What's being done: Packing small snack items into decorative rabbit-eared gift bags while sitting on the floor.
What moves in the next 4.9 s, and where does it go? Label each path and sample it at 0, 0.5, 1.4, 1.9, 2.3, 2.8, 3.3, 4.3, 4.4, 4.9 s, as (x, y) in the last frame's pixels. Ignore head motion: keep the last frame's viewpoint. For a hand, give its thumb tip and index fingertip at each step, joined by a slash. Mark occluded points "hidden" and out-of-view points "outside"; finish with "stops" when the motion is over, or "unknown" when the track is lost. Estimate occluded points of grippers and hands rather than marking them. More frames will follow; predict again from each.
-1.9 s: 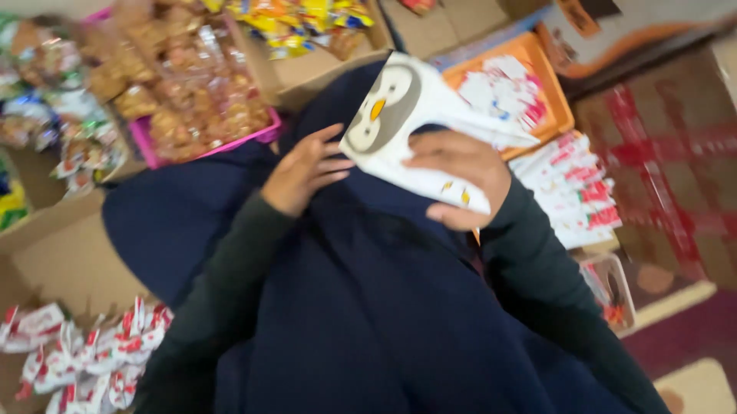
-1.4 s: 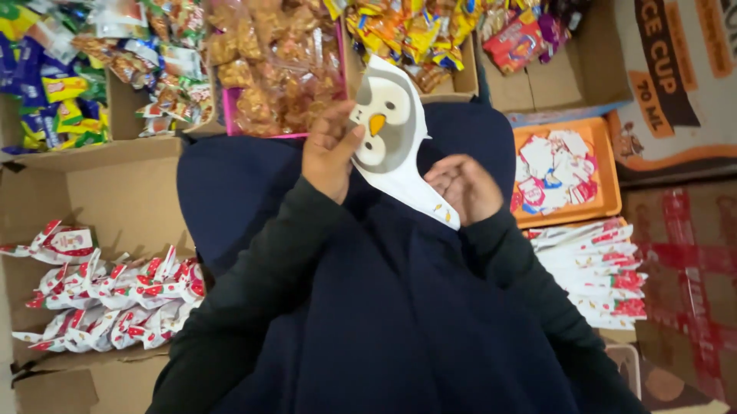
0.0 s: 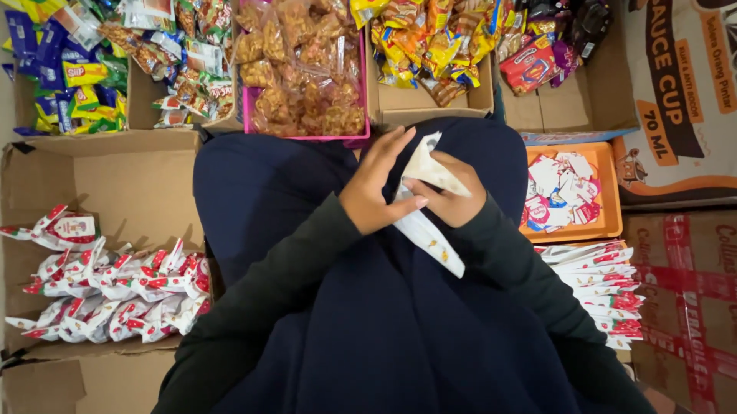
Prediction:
penguin-print rabbit-eared gift bag: (421, 195) (417, 199) (394, 209) (407, 221) (398, 211) (278, 128) (245, 116) (264, 113) (267, 113) (262, 119)
clear pouch of golden crackers: hidden hidden hidden hidden hidden hidden (317, 132) (331, 142) (331, 132) (338, 123)
left hand: (426, 199)/(412, 129) (398, 200)/(415, 129) (380, 184)/(410, 153) (378, 200)/(413, 173) (379, 193)/(403, 176) (258, 113)/(264, 91) (224, 97)/(226, 94) (242, 105)/(250, 88) (248, 105)/(252, 90) (266, 108)/(259, 92)
right hand: (410, 181)/(419, 177) (422, 185)/(445, 189) (423, 238)/(401, 208) (392, 245)/(409, 225) (395, 228)/(404, 205) (363, 154)/(354, 136) (313, 121)/(308, 111) (330, 151)/(330, 132) (328, 145)/(329, 124) (355, 122)/(339, 95)

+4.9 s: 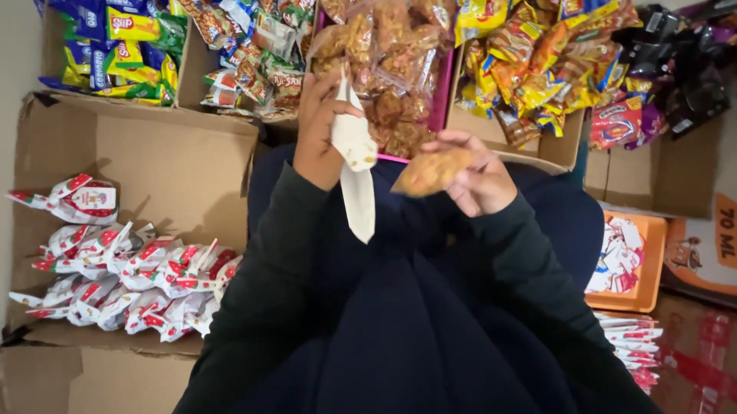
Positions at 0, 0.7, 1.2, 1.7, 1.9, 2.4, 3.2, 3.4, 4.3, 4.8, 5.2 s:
penguin-print rabbit-eared gift bag: (352, 144) (355, 194) (362, 187) (364, 190) (362, 191) (361, 192) (387, 202) (388, 209) (376, 217) (376, 214) (423, 180)
clear pouch of golden crackers: (435, 170) (475, 167) (456, 155) (441, 164) (444, 167) (445, 175) (405, 225) (394, 230) (370, 219) hidden hidden
left hand: (358, 131)/(359, 116) (364, 170)/(364, 165) (351, 155)/(351, 154) (353, 156)/(355, 158) (350, 154)/(356, 156) (352, 155)/(358, 156) (378, 177)/(378, 161) (375, 190)/(384, 172) (362, 189)/(376, 171) (367, 185)/(385, 172) (330, 124)/(327, 109)
right hand: (459, 179)/(443, 139) (455, 185)/(461, 172) (446, 168)/(446, 153) (445, 168)/(440, 155) (448, 169)/(440, 154) (463, 157)/(441, 155) (429, 241)/(434, 218) (415, 245)/(423, 224) (393, 239)/(382, 223) (385, 250)/(369, 216) (421, 226)/(420, 185)

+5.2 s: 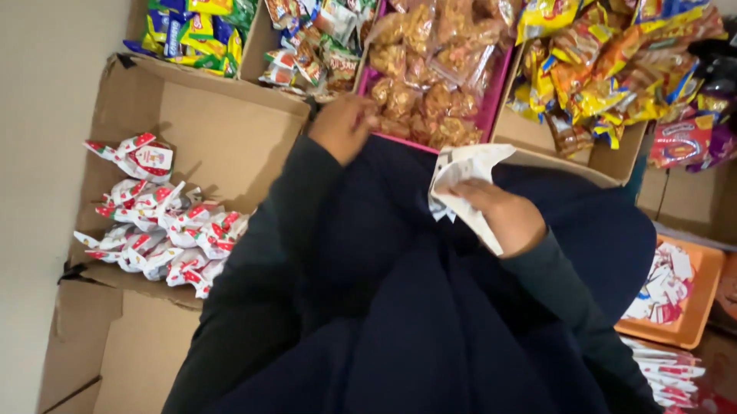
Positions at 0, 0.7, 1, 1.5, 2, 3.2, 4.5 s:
penguin-print rabbit-eared gift bag: (458, 184) (442, 173) (441, 168) (437, 167) (424, 204) (420, 211) (414, 217)
orange, white and green snack packet: (280, 68) (302, 71) (299, 54) (356, 96) (416, 188) (420, 198) hidden
left hand: (372, 121)/(370, 107) (292, 83)/(292, 64) (297, 66)/(291, 56) (357, 127)/(341, 90) (410, 201)/(407, 175) (419, 180)/(430, 177) (416, 179)/(430, 170)
right hand: (451, 229)/(454, 189) (453, 194)/(434, 177) (454, 192)/(437, 171) (440, 197)/(431, 168) (430, 207)/(421, 186) (427, 215)/(419, 204) (433, 223)/(412, 212)

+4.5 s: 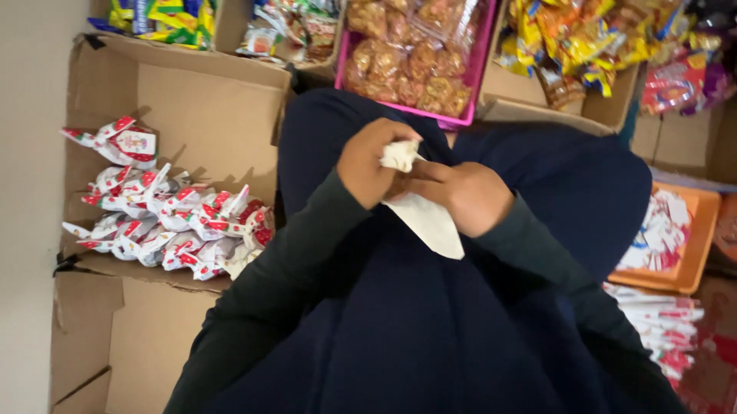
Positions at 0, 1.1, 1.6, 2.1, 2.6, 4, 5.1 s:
penguin-print rabbit-eared gift bag: (405, 190) (408, 123) (405, 130) (405, 130) (405, 130) (364, 151) (374, 198)
green snack packet: hidden (217, 5) (266, 31) stops
blue wafer packet: hidden hidden hidden (215, 15) (220, 17) (323, 189) (366, 196)
left hand: (406, 150)/(419, 139) (229, 7)/(213, 3) (212, 14)/(217, 14) (226, 5)/(222, 10) (223, 14)/(213, 12) (284, 196)/(287, 175) (352, 192)/(361, 184)
right hand: (425, 194)/(403, 185) (434, 153)/(415, 127) (428, 156)/(411, 130) (424, 159)/(407, 135) (423, 160)/(405, 135) (392, 187)/(371, 164) (386, 210)/(370, 201)

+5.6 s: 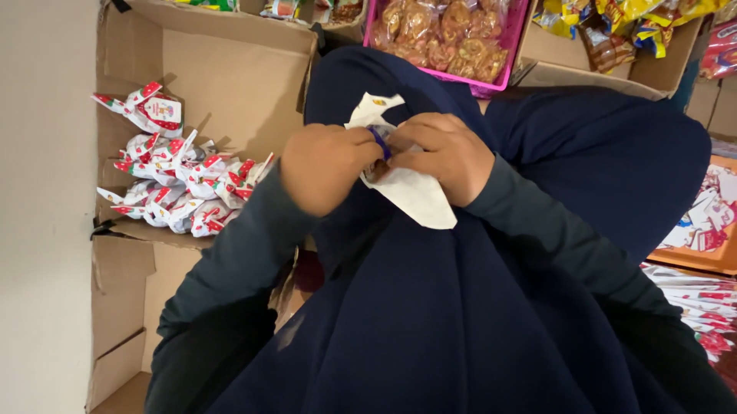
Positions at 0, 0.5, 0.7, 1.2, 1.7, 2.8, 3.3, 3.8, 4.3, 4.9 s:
penguin-print rabbit-eared gift bag: (389, 170) (384, 154) (394, 154) (419, 151) (463, 157) (484, 141) (484, 163) (483, 162) (474, 167) (497, 155)
blue wafer packet: (379, 143) (385, 144) (395, 153) (429, 125) (476, 136) hidden hidden hidden hidden hidden
left hand: (361, 155)/(371, 159) (368, 177)/(377, 99) (381, 179)/(391, 127) (436, 177)/(424, 117) (475, 180)/(464, 134) (470, 164)/(477, 130) (496, 164)/(489, 138) (490, 131)/(490, 112) (451, 45)/(449, 48) (530, 147)/(501, 126)
right hand: (395, 166)/(385, 160) (401, 172)/(398, 160) (411, 178)/(404, 163) (547, 92)/(538, 56) (508, 112)/(507, 105) (675, 117)/(715, 86) (528, 124)/(527, 119) (519, 124)/(522, 119) (505, 138)/(508, 131) (544, 120)/(549, 119)

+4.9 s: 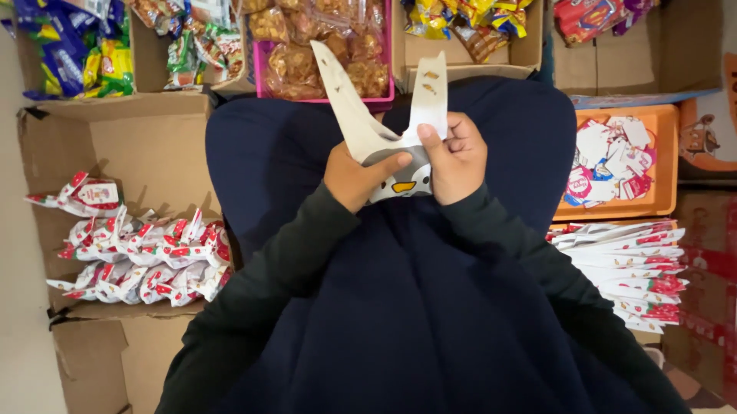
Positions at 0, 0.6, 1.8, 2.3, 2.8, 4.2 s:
penguin-print rabbit-eared gift bag: (397, 167) (414, 176) (435, 177) (432, 173) (425, 170) (418, 160)
red and white gift tag: hidden hidden (533, 147) (604, 98) (571, 110) (511, 144)
left hand: (419, 154)/(396, 140) (419, 174)/(411, 161) (438, 175)/(431, 165) (435, 172)/(435, 161) (427, 171)/(427, 157) (413, 169)/(418, 157)
right hand: (425, 126)/(431, 123) (514, 108)/(522, 93) (530, 154)/(533, 157) (598, 117)/(598, 119) (587, 106)/(591, 100) (510, 139)/(520, 115)

